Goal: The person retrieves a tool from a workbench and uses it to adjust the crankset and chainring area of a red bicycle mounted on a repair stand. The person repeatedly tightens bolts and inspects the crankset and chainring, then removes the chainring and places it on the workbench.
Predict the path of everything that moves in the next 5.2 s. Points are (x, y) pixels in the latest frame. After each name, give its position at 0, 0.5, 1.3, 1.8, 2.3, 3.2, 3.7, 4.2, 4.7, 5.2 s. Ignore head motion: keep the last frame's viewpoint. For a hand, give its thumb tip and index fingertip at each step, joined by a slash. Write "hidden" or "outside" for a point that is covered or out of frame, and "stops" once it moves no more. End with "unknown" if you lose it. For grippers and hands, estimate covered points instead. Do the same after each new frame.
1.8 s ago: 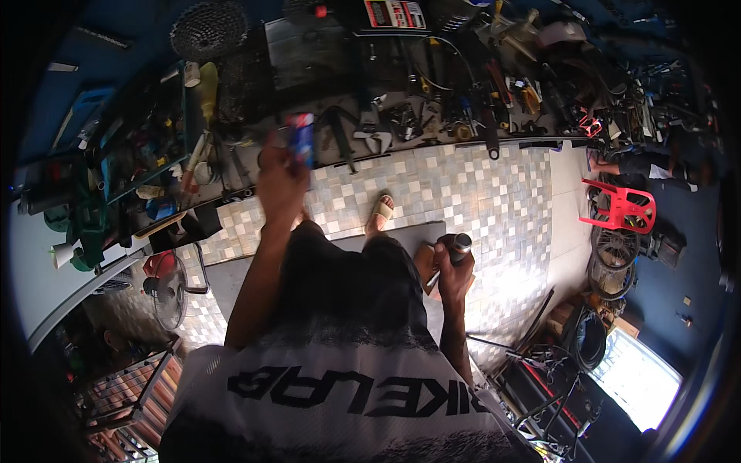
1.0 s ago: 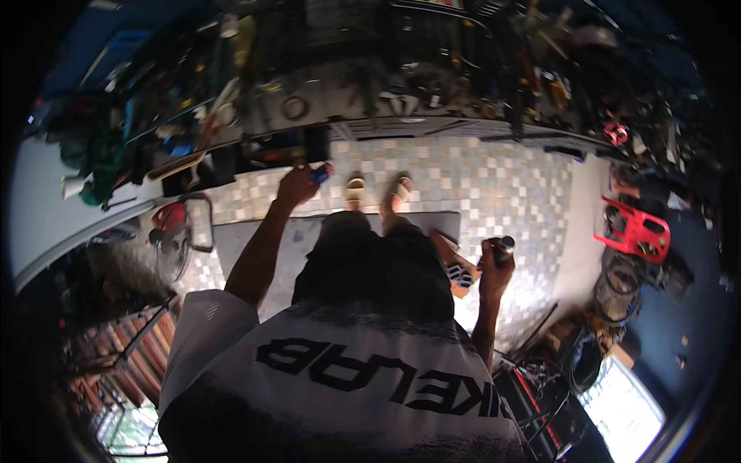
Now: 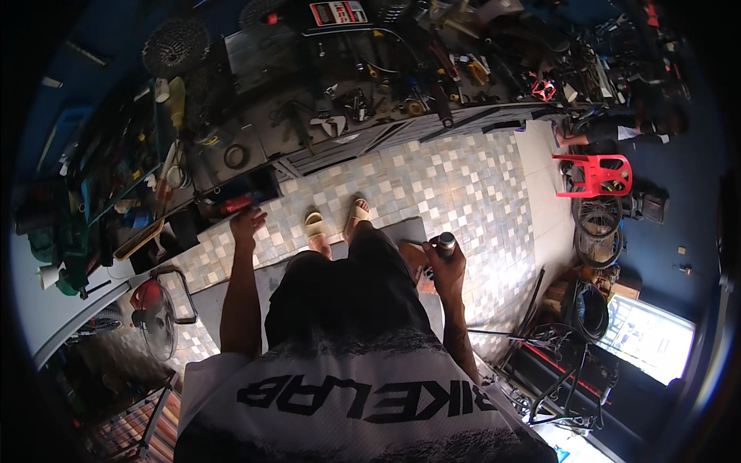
small dark cylinder with silver end: (445, 244) (468, 213) (623, 104) (625, 50) (590, 16) (569, 12) stops
grey zippered bag: hidden (539, 34) (539, 34) (539, 34) (539, 34) (539, 34) (539, 34) (537, 30) (545, 28) (563, 34)
dirty brown rag: hidden hidden (517, 45) (517, 45) (517, 45) (517, 45) (517, 45) (515, 43) (530, 39) (527, 68)
left hand: (253, 208)/(254, 205) (310, 205)/(309, 201) (362, 179)/(359, 178) (380, 164)/(375, 165) (434, 176)/(427, 176) (457, 193)/(450, 194) (461, 188)/(455, 189) (523, 55)/(500, 56) (527, 41)/(516, 41) (522, 93)/(506, 72)
right hand: (426, 245)/(434, 242) (460, 214)/(469, 203) (628, 108)/(618, 97) (619, 49)/(625, 49) (590, 17)/(592, 14) (569, 11)/(571, 5) (571, 16)/(573, 10) (552, 50)/(549, 27) (567, 43)/(556, 30) (581, 51)/(574, 39)

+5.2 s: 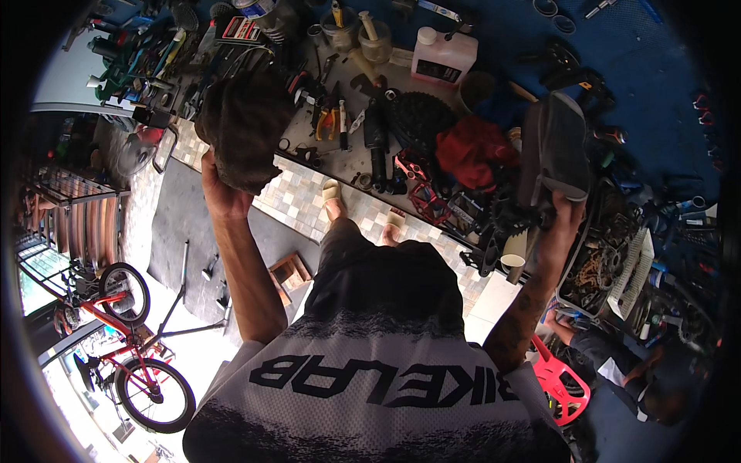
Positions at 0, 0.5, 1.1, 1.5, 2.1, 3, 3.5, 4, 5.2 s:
grey zippered bag: (555, 150) (542, 176) (563, 169) (567, 155) (549, 153) (538, 155) stops
dirty brown rag: (244, 127) (515, 149) (579, 179) (583, 164) (568, 161) (559, 166) (551, 185) stops
red cloth: (475, 150) (475, 150) (506, 150) (520, 165) (498, 160) stops
folded black tire: (419, 120) (419, 120) (419, 120) (419, 120) (441, 128) (464, 124) (462, 115) (456, 119) (426, 128)
flat silver spanner: hidden hidden hidden hidden hidden (434, 130) (433, 134) (431, 139) (428, 144)
left hand: (209, 153)/(234, 126) (467, 169)/(465, 152) (543, 191)/(535, 172) (489, 180)/(505, 166) (414, 120)/(443, 115) (447, 111)/(466, 104) (453, 109)/(469, 105) (440, 116)/(457, 112) (369, 148)/(369, 129)
right hand: (555, 190)/(573, 172) (520, 185)/(549, 162) (522, 215)/(572, 193) (523, 184)/(564, 172) (502, 181)/(552, 168) (494, 185)/(510, 162) (424, 120)/(422, 106) (424, 174)/(433, 166) (435, 151)/(480, 120)

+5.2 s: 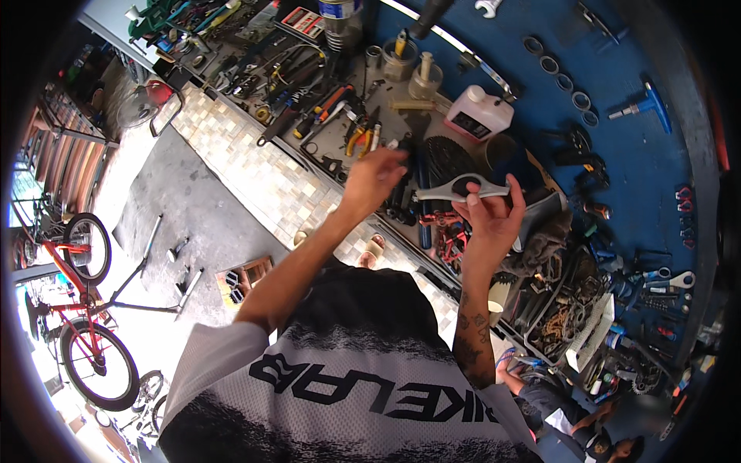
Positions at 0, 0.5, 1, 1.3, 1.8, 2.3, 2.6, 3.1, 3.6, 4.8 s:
flat silver spanner: (463, 189) (240, 190) (156, 199) (140, 194) hidden hidden hidden hidden hidden hidden
left hand: (401, 177)/(406, 160) (218, 188)/(244, 176) (141, 209)/(150, 194) (143, 197)/(149, 189) (111, 172)/(119, 173) (111, 196)/(117, 194) (97, 234)/(100, 230) (110, 324)/(112, 320) (107, 326)/(112, 331) (108, 306)/(110, 307)
right hand: (471, 196)/(508, 180) (259, 186)/(247, 178) (181, 176)/(184, 176) (154, 206)/(143, 179) (225, 56)/(242, 54) (227, 33)/(240, 34) (139, 124)/(144, 129) (101, 234)/(105, 232) (94, 288)/(89, 282) (92, 309)/(90, 303)

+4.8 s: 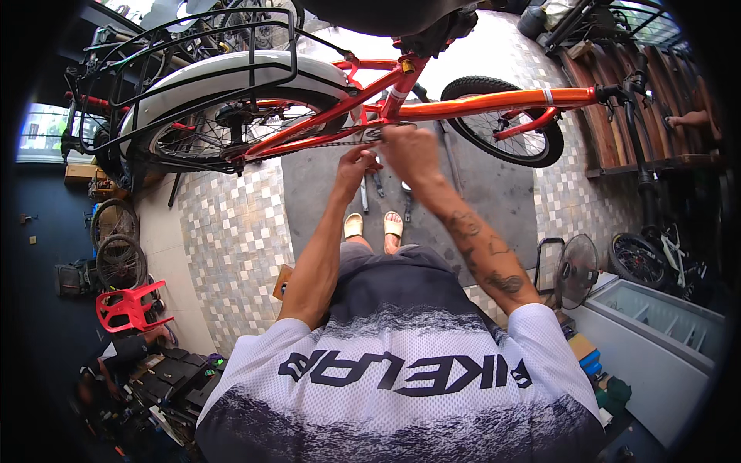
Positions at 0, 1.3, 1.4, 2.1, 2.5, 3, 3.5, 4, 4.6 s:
bicycle chain: (324, 145) (318, 155) (316, 157) (321, 144) (269, 173) stops
left hand: (370, 155)/(371, 146) (333, 176)/(338, 176) (336, 162)/(343, 165) (311, 137)/(330, 143) (305, 174)/(310, 178) (348, 180)/(351, 171) (403, 269)/(418, 251) (447, 367)/(476, 375) (435, 390)/(436, 385)
right hand: (371, 148)/(387, 146) (398, 142)/(406, 142) (400, 140)/(406, 142) (411, 142)/(420, 141) (375, 157)/(379, 153) (560, 154)/(578, 133) (589, 287)/(623, 281) (499, 373)/(494, 340) outside/(431, 458)

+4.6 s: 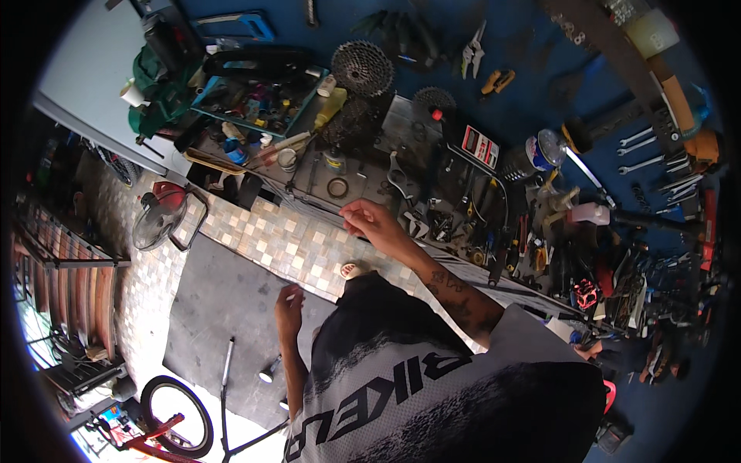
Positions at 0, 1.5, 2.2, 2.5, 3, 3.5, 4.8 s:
large black-handled adjustable wrench: (417, 215) (198, 345) hidden hidden hidden outside outside
left hand: (297, 292)/(297, 289) (273, 406)/(274, 406) outside outside (258, 461)/(262, 456) outside/(238, 454) outside
right hand: (345, 217)/(341, 218) (214, 322)/(222, 315) unknown

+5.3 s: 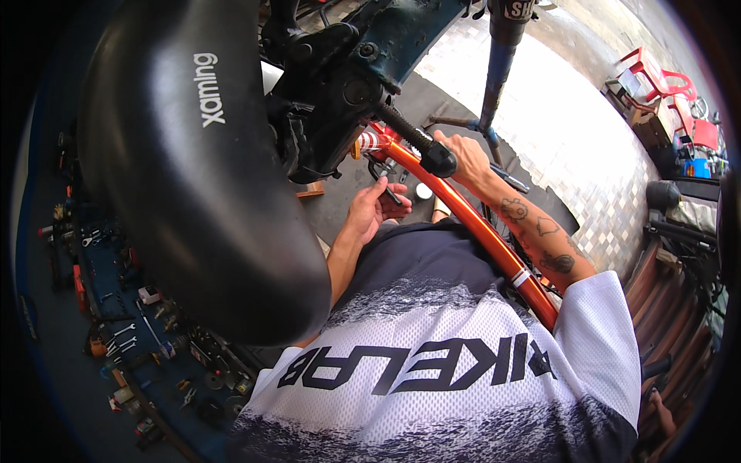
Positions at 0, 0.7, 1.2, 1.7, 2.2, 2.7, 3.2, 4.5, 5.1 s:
large black-handled adjustable wrench: (475, 162) (471, 158) (471, 163) (462, 162) (440, 162) (440, 162) (444, 161) (453, 162) (454, 160)
left hand: (380, 177)/(401, 190) (379, 176)/(401, 188) (379, 175)/(401, 186) (377, 175)/(399, 183) (369, 172)/(384, 181) (389, 185)/(388, 186) (389, 183)/(386, 183) (392, 181)/(391, 180) (392, 171)/(401, 168)
right hand: (429, 147)/(445, 146) (425, 146)/(441, 142) (422, 143)/(439, 147) (417, 141)/(433, 145) (426, 152)/(422, 149) (431, 157)/(426, 143) (437, 161)/(432, 144) (438, 156)/(431, 141) (430, 152)/(423, 134)

